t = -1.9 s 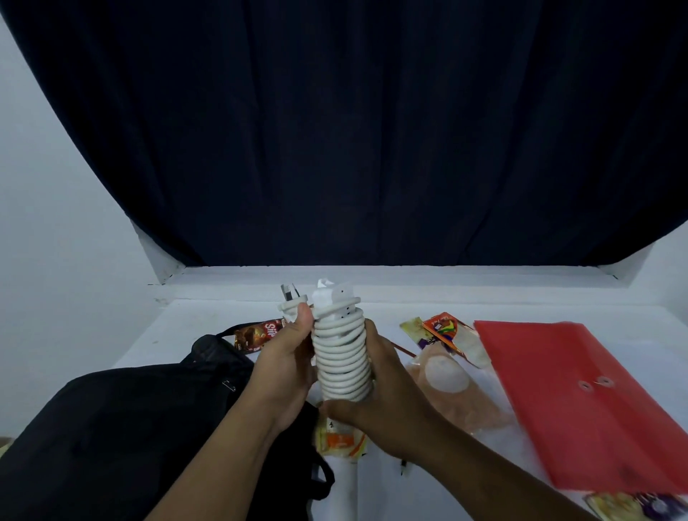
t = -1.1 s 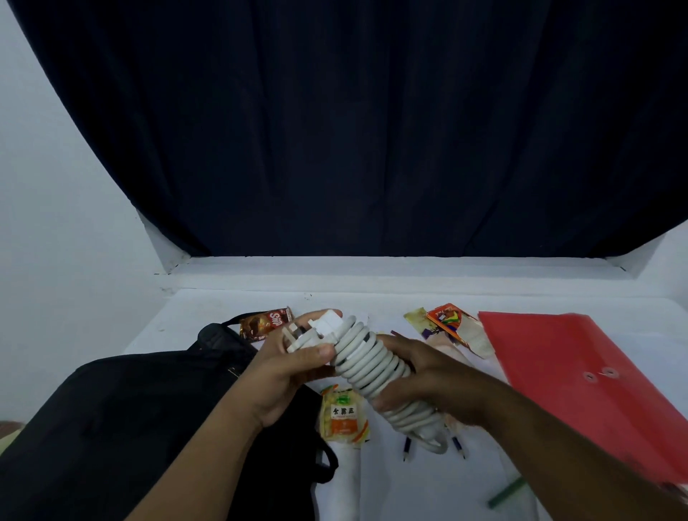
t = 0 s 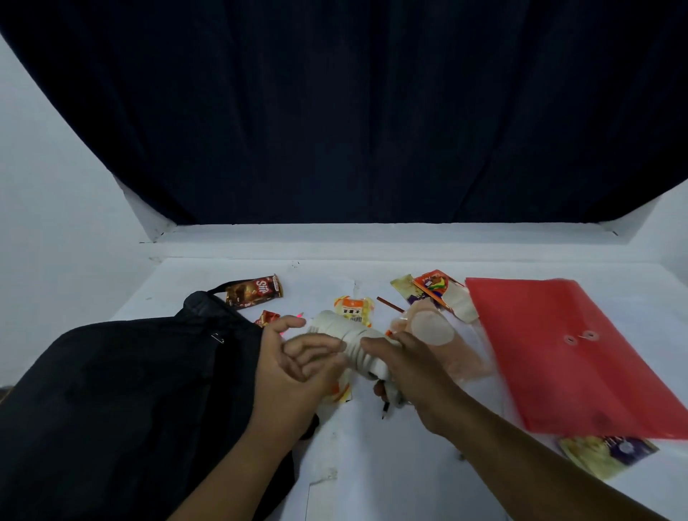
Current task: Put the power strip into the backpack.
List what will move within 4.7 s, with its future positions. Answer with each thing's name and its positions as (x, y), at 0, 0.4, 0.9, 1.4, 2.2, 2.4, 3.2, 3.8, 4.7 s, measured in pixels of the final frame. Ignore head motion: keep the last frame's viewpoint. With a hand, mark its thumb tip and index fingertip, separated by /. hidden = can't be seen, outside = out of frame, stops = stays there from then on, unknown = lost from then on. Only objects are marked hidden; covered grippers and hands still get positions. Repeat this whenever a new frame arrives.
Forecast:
white power strip with wrapped cord: (357, 346) (365, 376) (383, 413) (370, 417) (137, 454) (106, 490) (111, 496) (123, 514) (119, 501)
black backpack: (134, 414) (134, 414) (134, 414) (139, 451) (132, 430) (128, 442) (130, 445) stops
left hand: (347, 364)/(308, 326) (342, 360)/(323, 342) (364, 400)/(334, 379) (244, 429)/(186, 405) (32, 420)/(23, 367) (23, 424)/(17, 371) (31, 438)/(22, 390) (38, 441)/(25, 391) (23, 446)/(10, 394)
right hand: (362, 337)/(368, 346) (378, 400)/(378, 359) (400, 454)/(377, 399) (388, 464)/(368, 407) (151, 506)/(138, 436) outside/(102, 494) outside/(105, 447) outside/(99, 496) outside/(112, 465)

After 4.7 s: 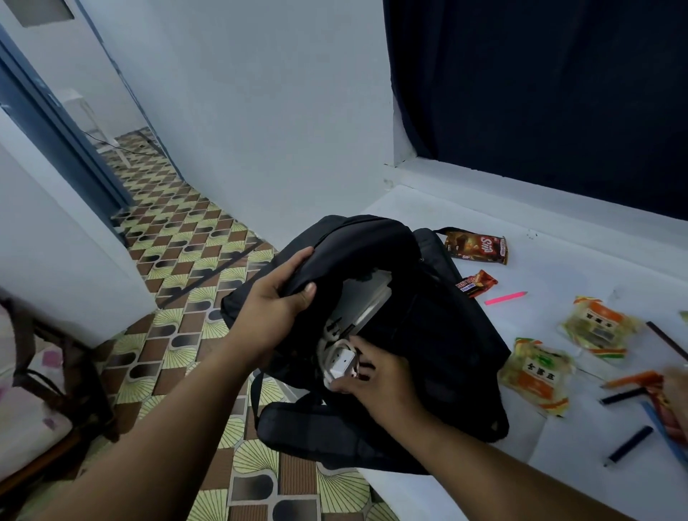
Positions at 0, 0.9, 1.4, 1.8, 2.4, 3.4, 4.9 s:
white power strip with wrapped cord: (340, 362) (328, 359) (322, 368) (324, 377) (325, 368) (329, 367) hidden
black backpack: (368, 333) (365, 341) (363, 338) (363, 341) (361, 342) (360, 341) (350, 320)
left hand: (311, 291)/(312, 252) (308, 299)/(310, 261) (327, 310)/(321, 273) (321, 309)/(321, 279) (317, 309)/(319, 282) (330, 316)/(322, 296) (497, 364)/(496, 372)
right hand: (331, 385)/(342, 335) (317, 379)/(333, 358) (328, 352)/(325, 345) (311, 388)/(323, 358) (317, 389)/(329, 343) (331, 379)/(337, 351) (551, 409)/(545, 410)

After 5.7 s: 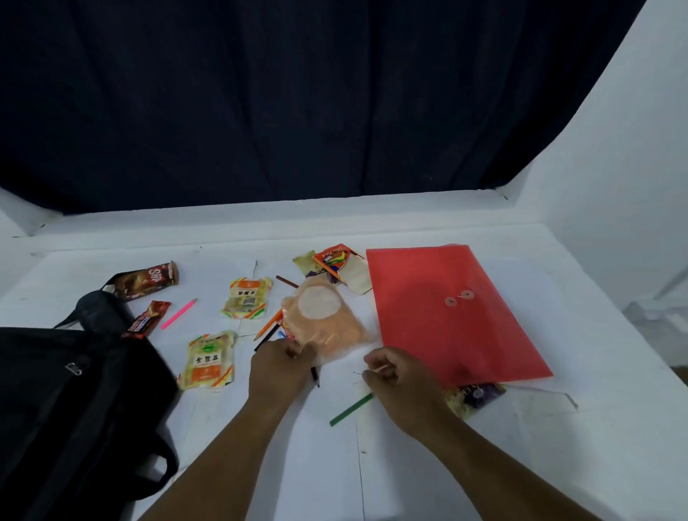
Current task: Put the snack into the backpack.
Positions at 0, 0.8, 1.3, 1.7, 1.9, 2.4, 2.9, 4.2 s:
black backpack: (70, 414) (70, 414) outside outside outside outside outside outside
peach plastic pouch with round white label: (324, 318) (314, 354) (206, 373) (164, 426) (133, 441) (127, 411) hidden hidden
yellow snack packet with green and orange label: (208, 360) (208, 360) (208, 360) (208, 360) (208, 360) (208, 360) (208, 360) (101, 335)
left hand: (309, 344)/(299, 370) (244, 367)/(244, 371) (36, 472)/(16, 442) outside outside outside outside outside
right hand: (367, 372)/(364, 363) (321, 360)/(318, 364) (161, 395)/(161, 381) (46, 449)/(48, 437) outside/(2, 460) outside/(2, 411) outside (63, 358)/(90, 303)

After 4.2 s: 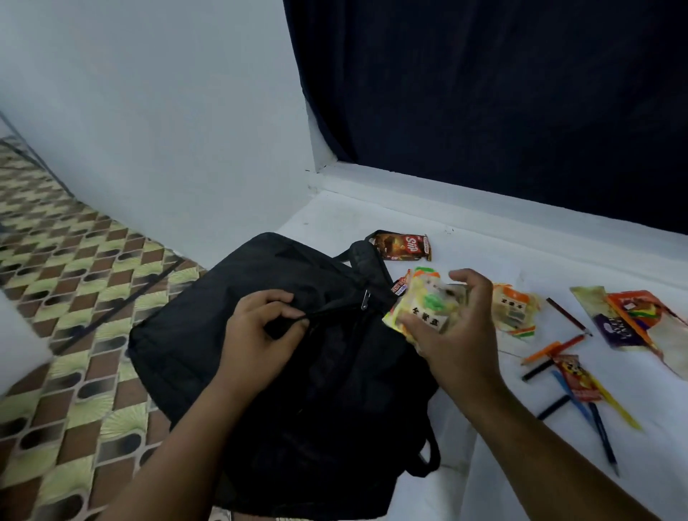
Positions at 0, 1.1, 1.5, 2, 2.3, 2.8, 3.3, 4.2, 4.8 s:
yellow snack packet with green and orange label: (428, 306) (311, 347) (324, 349) stops
small red-orange snack bar: (401, 285) (401, 285) (401, 285) (413, 284) (428, 273) (336, 342) (333, 341) (328, 338) (328, 338)
left hand: (304, 324)/(303, 319) (312, 312)/(309, 318) (308, 324)/(296, 284) (305, 320)/(292, 277) (306, 320)/(293, 277) (295, 303)/(290, 301) (297, 308)/(294, 307) (301, 321)/(279, 280) (303, 321)/(281, 280)
right hand: (403, 316)/(445, 277) (306, 373)/(318, 351) (369, 302)/(372, 294) (403, 300)/(395, 297) (440, 253)/(428, 249) (333, 346)/(326, 334) (296, 347)/(318, 318) (401, 274)/(399, 248) (427, 253)/(419, 258)

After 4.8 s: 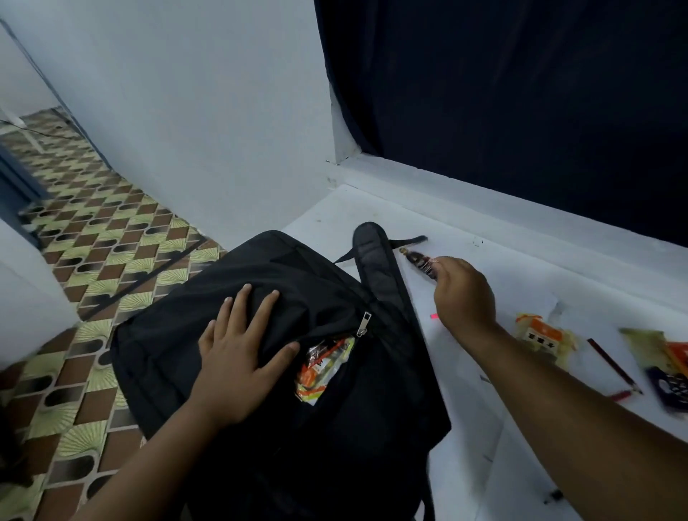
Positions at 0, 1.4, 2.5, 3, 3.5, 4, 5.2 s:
black backpack: (279, 376) (233, 396) (259, 372) (259, 372) (259, 372) (259, 372) (252, 380)
brown Siip snack packet: (420, 263) (311, 371) (321, 387) stops
yellow snack packet with orange label: (545, 338) (545, 338) (545, 338) (518, 348) (501, 365) (500, 361) (326, 343)
left hand: (291, 343)/(275, 290) (273, 332)/(265, 344) (323, 357)/(313, 342) (320, 355)/(312, 342) (318, 357)/(311, 345) (317, 361)/(312, 353) (298, 332)/(289, 349)
right hand: (447, 271)/(437, 274) (302, 368)/(327, 348) (420, 377)/(415, 364) (509, 378)/(533, 344) (509, 371)/(518, 350) (497, 374)/(510, 345) (298, 381)/(307, 365)

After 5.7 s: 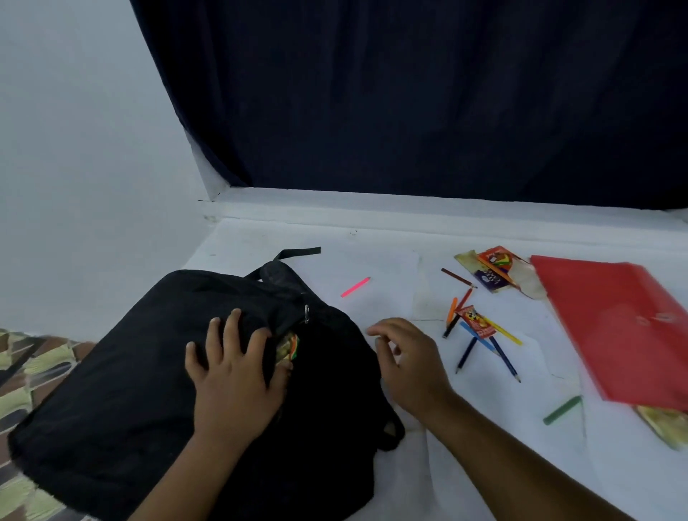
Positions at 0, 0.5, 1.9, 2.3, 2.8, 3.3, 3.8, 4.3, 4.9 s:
black backpack: (204, 403) (204, 403) (221, 410) (219, 406) (217, 387) (217, 387) (217, 387) (217, 387) (223, 410)
small red cartoon snack packet: (476, 321) (467, 318) hidden hidden (290, 417) stops
purple and pale yellow snack packet: (483, 272) (483, 272) (483, 272) (483, 272) (483, 272) (483, 272) (474, 289) (464, 293) (359, 330)
left hand: (284, 366)/(265, 345) (287, 363)/(265, 347) (245, 342)/(246, 351) (248, 344)/(241, 360) (301, 359)/(291, 322) (409, 369)/(399, 356) (404, 367)/(395, 356) (416, 358)/(409, 347) (255, 362)/(248, 361)
right hand: (381, 338)/(366, 332) (464, 323)/(470, 305) (282, 419)/(251, 411) (280, 428)/(245, 390) (366, 358)/(356, 348) (485, 308)/(476, 289) (492, 298)/(494, 291) (477, 281)/(474, 285) (352, 321)/(349, 314)

